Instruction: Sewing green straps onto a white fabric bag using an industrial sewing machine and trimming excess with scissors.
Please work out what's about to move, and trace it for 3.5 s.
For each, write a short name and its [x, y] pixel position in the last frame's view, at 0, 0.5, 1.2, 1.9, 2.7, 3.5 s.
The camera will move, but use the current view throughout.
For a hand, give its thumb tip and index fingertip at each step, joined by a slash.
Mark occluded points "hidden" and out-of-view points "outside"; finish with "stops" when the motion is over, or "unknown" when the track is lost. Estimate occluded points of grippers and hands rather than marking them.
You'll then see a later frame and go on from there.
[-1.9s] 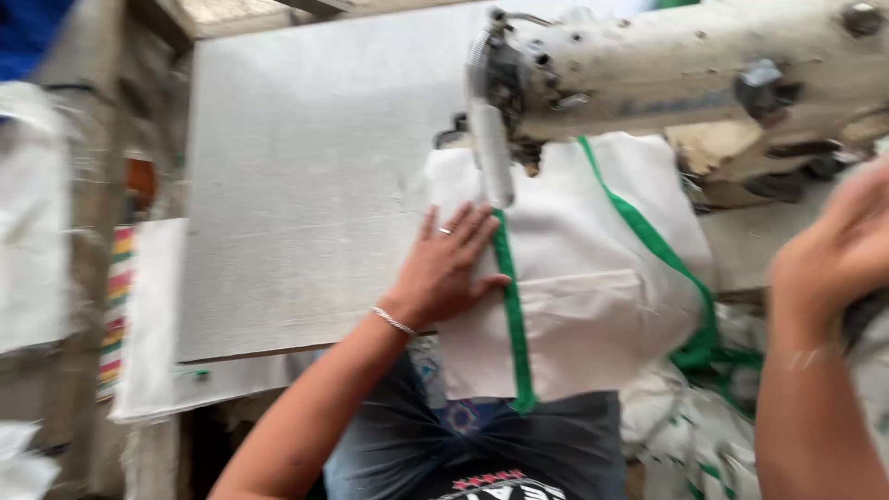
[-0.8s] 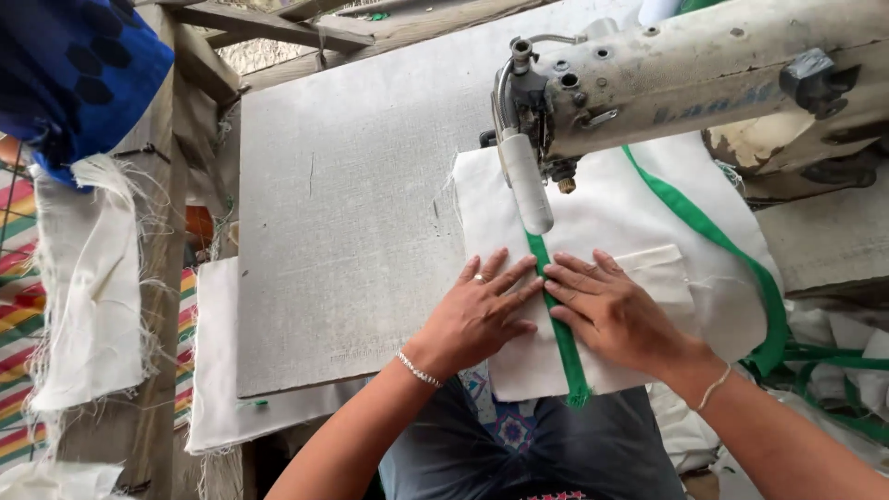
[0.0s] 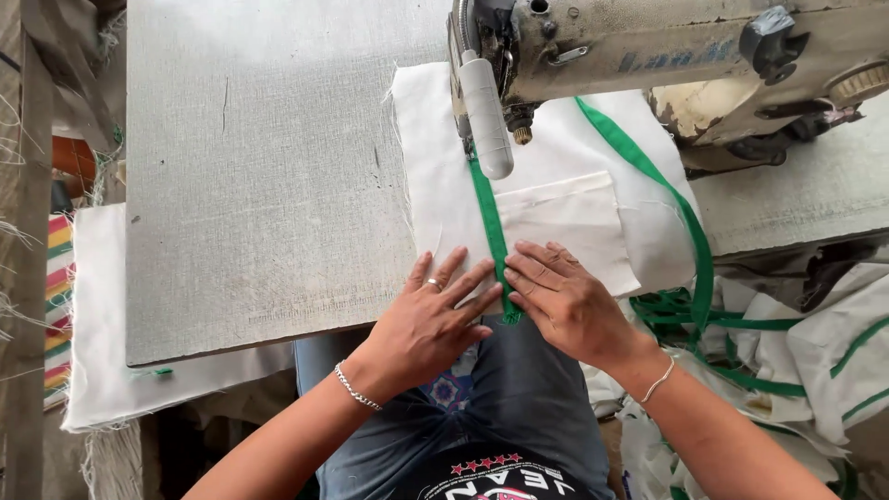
white fabric bag panel: [542, 194] [534, 155] [529, 115] [471, 1] [372, 286] [401, 304]
green strap: [639, 160] [641, 137] [626, 115] [652, 114] [303, 450] [221, 454]
left hand: [493, 330]/[499, 288] [483, 277]/[491, 245] [464, 237]/[476, 209] [456, 63]/[452, 72] [463, 293]/[452, 253] [499, 309]/[493, 263]
right hand: [507, 295]/[498, 271] [496, 245]/[488, 226] [487, 239]/[484, 212] [485, 192]/[492, 177] [497, 237]/[490, 224] [442, 273]/[429, 248]

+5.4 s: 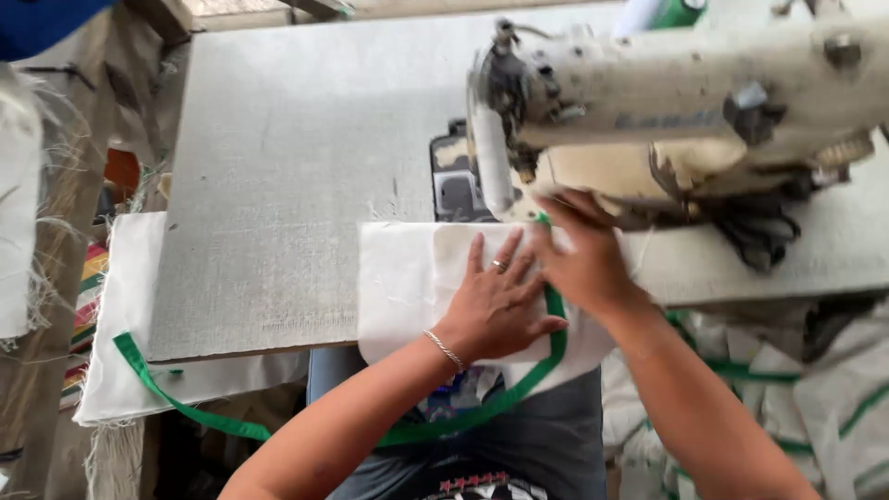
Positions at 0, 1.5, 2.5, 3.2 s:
white fabric bag panel: [479, 299] [502, 280] [510, 283] [510, 277]
green strap: [403, 433] [409, 415] [411, 434] [420, 435]
left hand: [568, 322]/[558, 259] [474, 263]/[463, 213] [502, 268]/[478, 204] [497, 261]/[474, 203]
right hand: [559, 218]/[570, 198] [526, 249]/[534, 199] [538, 241]/[552, 191] [535, 239]/[554, 186]

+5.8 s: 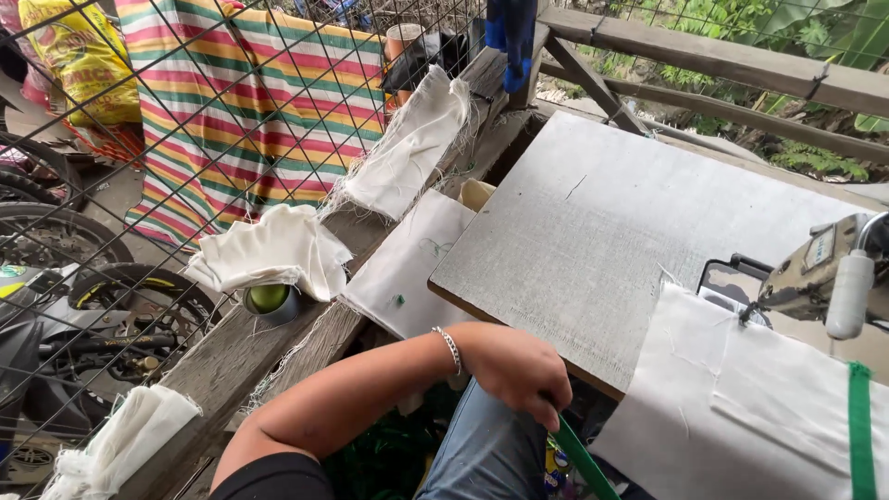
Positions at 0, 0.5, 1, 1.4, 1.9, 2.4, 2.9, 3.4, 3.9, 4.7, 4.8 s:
white fabric bag panel: [764, 410] [764, 410] [764, 410] [830, 409] [839, 427] [807, 441] [802, 433] [800, 438] [790, 436] [784, 437] [781, 433]
green strap: [583, 461] [647, 424] [667, 422] outside outside outside outside outside stops
left hand: [557, 432]/[536, 411] [637, 360]/[638, 364] [667, 359]/[676, 357] [699, 348]/[710, 345] [729, 380]/[738, 333] [726, 388]/[730, 332] [723, 391]/[726, 338] [732, 404]/[730, 345] [726, 402]/[731, 346] [728, 394]/[736, 337] [726, 394]/[735, 336]

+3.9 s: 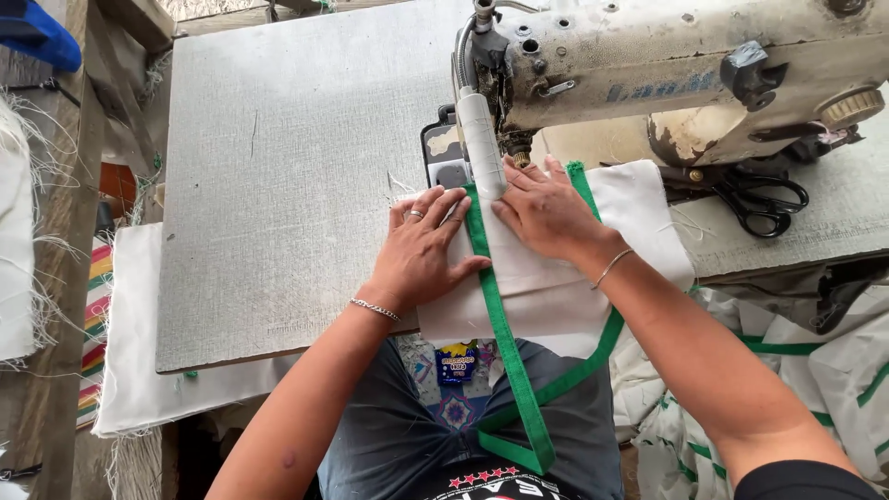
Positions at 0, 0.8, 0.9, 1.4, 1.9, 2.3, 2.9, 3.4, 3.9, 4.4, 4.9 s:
white fabric bag panel: [542, 260] [543, 258] [539, 256] [536, 242] [537, 244] [533, 260] [541, 262] [544, 250] [539, 245] [538, 244] [532, 235]
green strap: [525, 396] [523, 397] [523, 395] [515, 388] [513, 393] [506, 415] [503, 417] [510, 409] [492, 402] [501, 399] [500, 380]
left hand: [488, 263]/[470, 204] [489, 253]/[469, 191] [487, 253]/[468, 191] [488, 243]/[466, 184] [485, 238]/[463, 179] [495, 349]/[483, 361] [490, 355]/[490, 356] [486, 345]/[489, 315] [489, 332]/[492, 320] [485, 330]/[499, 320] [463, 304]/[481, 278]
right hand: [493, 209]/[502, 198] [491, 221]/[496, 179] [489, 222]/[497, 180] [485, 230]/[497, 177] [515, 315]/[524, 315] [496, 417]/[515, 445] [502, 351]/[484, 333] [509, 346]/[488, 329] [501, 343]/[498, 306] [509, 346]/[494, 311] [525, 327]/[504, 316]

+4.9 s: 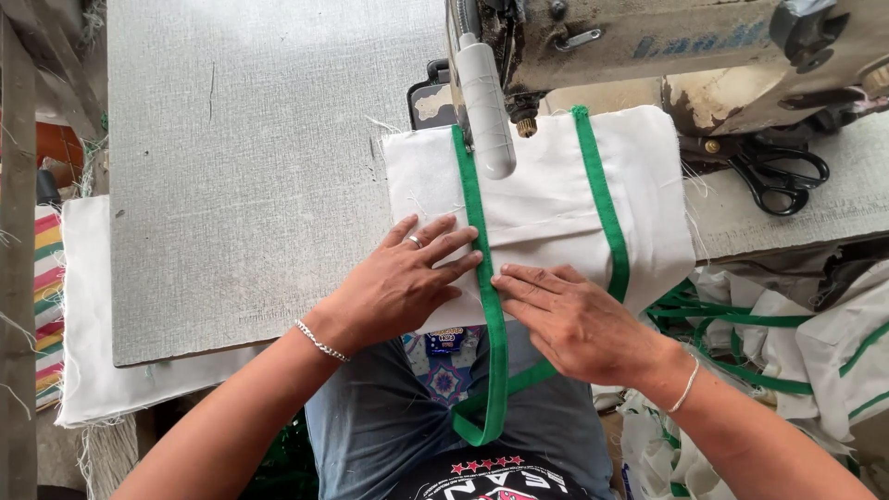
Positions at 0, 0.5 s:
white fabric bag panel: [535, 215] [522, 193]
green strap: [497, 375] [480, 348]
left hand: [457, 292]/[477, 262] [445, 190]/[468, 161]
right hand: [525, 319]/[503, 306] [493, 220]/[473, 199]

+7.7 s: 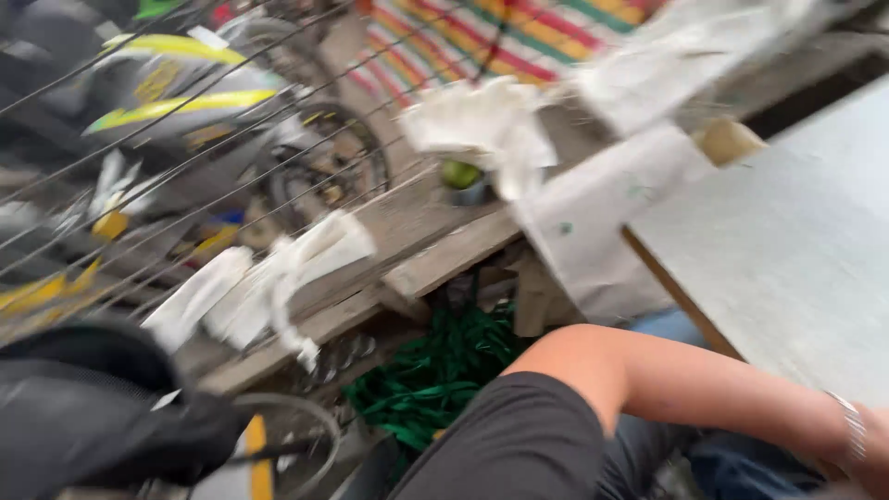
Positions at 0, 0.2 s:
right hand: [792, 371]/[790, 334] outside

